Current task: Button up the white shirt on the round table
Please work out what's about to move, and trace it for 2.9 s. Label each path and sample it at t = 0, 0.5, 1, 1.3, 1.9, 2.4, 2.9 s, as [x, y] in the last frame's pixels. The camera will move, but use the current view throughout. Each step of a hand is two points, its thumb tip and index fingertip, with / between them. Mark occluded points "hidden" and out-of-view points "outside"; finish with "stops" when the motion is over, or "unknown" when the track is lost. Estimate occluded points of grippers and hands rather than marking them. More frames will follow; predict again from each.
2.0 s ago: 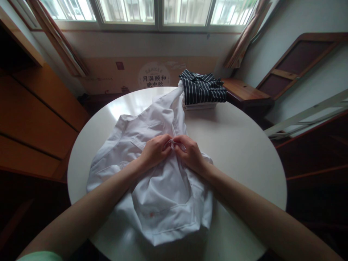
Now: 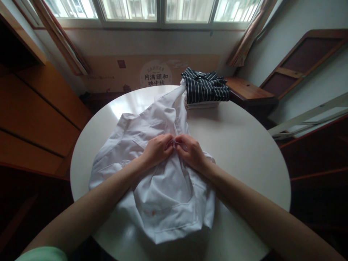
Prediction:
left hand: [172, 146]/[173, 145] [170, 146]/[169, 148] [165, 141]/[165, 140] [166, 140]/[164, 142] [168, 143]/[164, 146] stops
right hand: [177, 145]/[174, 144] [179, 143]/[176, 142] [180, 144]/[177, 143] [180, 144]/[176, 142] [178, 145]/[176, 144] [176, 146]/[175, 144] [183, 141]/[180, 137]

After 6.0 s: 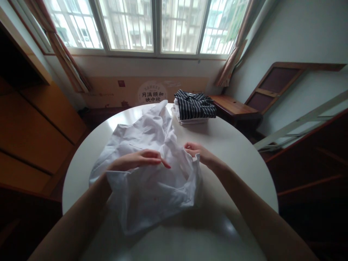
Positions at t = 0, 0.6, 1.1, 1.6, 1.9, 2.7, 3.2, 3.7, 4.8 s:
white shirt: [149, 166] [144, 145] [142, 135] [148, 135] [148, 134] [151, 135] [150, 134] [152, 136] [147, 141]
right hand: [183, 148]/[184, 151] [169, 162]/[172, 158] [170, 169]/[167, 168] [179, 154]/[176, 154] [178, 151]/[175, 153] [185, 142]/[188, 138] [188, 142]/[190, 137] [198, 134]/[199, 136] [167, 165]/[164, 159]

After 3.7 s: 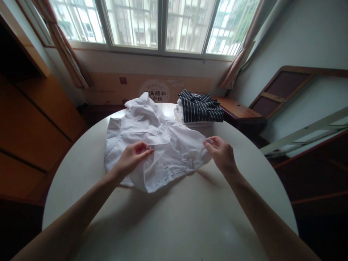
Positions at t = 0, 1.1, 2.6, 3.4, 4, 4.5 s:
white shirt: [152, 141] [147, 146] stops
left hand: [154, 151]/[149, 154] [163, 161]/[160, 165] [163, 163]/[159, 168] [163, 163]/[158, 168] [163, 167]/[157, 171] [164, 169]/[157, 170]
right hand: [205, 141]/[206, 142] [168, 175]/[164, 167] [171, 177]/[167, 176] [169, 179]/[169, 177] stops

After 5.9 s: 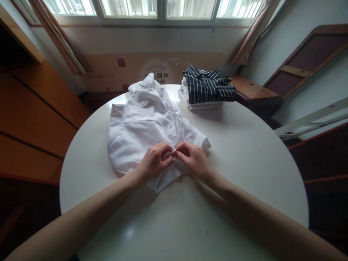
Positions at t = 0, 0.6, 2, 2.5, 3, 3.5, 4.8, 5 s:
white shirt: [151, 130] [151, 131] [152, 132] [152, 132] [152, 132] [151, 132] [146, 140] [146, 140]
left hand: [172, 156]/[173, 155] [173, 154]/[173, 154] [174, 157]/[174, 158] [175, 157]/[174, 158] [175, 157]/[173, 157] [174, 153]/[171, 154] [174, 174]/[170, 174] [175, 176]/[168, 177]
right hand: [177, 153]/[175, 153] [177, 153]/[179, 152] [177, 155]/[179, 158] [179, 156]/[181, 158] [179, 155]/[182, 157] [178, 156]/[178, 155] [191, 142]/[187, 139] [185, 151]/[170, 141]

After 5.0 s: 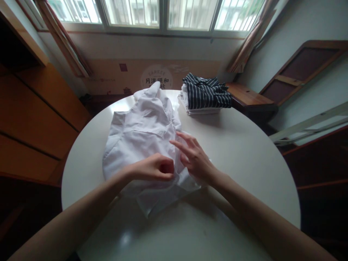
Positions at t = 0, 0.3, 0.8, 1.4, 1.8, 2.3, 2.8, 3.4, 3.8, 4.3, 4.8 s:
left hand: [175, 177]/[168, 179] [177, 164]/[170, 169] [168, 155]/[174, 143] [171, 159]/[177, 155] stops
right hand: [184, 154]/[171, 144] [185, 155]/[178, 150] [189, 149]/[185, 146] [185, 150]/[175, 146] [184, 149]/[178, 148] [183, 151]/[179, 151] stops

